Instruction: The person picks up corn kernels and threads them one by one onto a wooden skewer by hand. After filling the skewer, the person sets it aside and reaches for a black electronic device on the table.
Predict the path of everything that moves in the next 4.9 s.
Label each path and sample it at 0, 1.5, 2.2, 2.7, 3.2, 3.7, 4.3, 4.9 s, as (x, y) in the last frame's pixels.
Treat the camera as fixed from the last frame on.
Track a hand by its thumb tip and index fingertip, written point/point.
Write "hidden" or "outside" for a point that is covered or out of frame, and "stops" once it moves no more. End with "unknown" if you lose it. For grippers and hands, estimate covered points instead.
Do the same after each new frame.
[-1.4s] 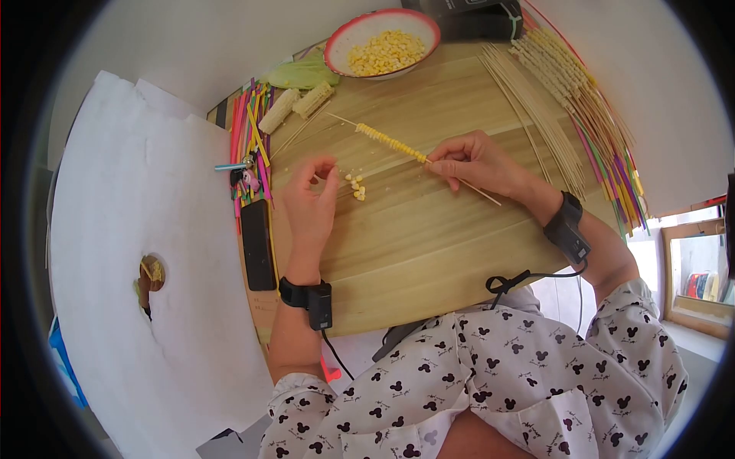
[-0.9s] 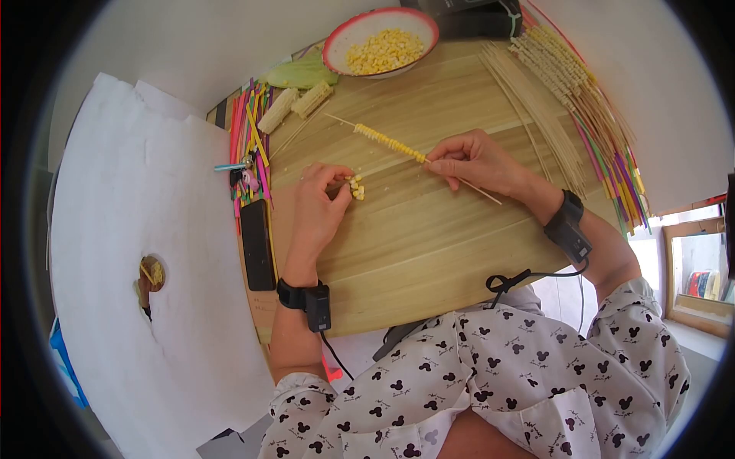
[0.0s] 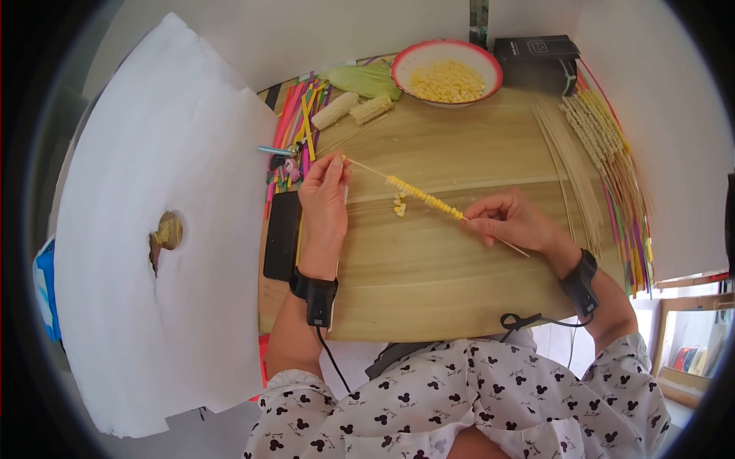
wooden skewer with corn kernels: (438, 204) (437, 200) (438, 201) (439, 200) (440, 200) (441, 200) (440, 200) (446, 190)
yellow corn kernel: (345, 157) (349, 156) (351, 156) (347, 156) (349, 157) (361, 158) (390, 173) hidden
left hand: (339, 160)/(340, 152) (340, 162)/(343, 155) (345, 162)/(344, 154) (339, 160)/(343, 152) (340, 161)/(346, 155) (352, 164)/(360, 159) (379, 178)/(384, 171) (387, 179)/(390, 172)

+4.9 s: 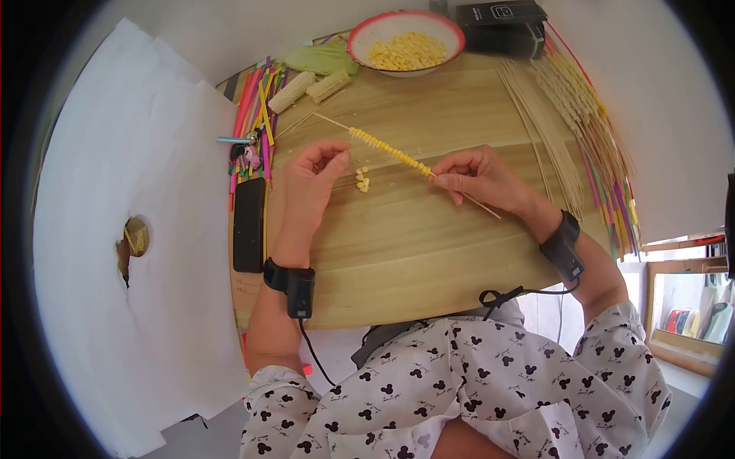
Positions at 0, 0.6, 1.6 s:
yellow corn kernel: hidden (364, 171) (309, 138)
left hand: (344, 155)/(347, 147) (360, 176)/(357, 170) (308, 143)/(305, 133)

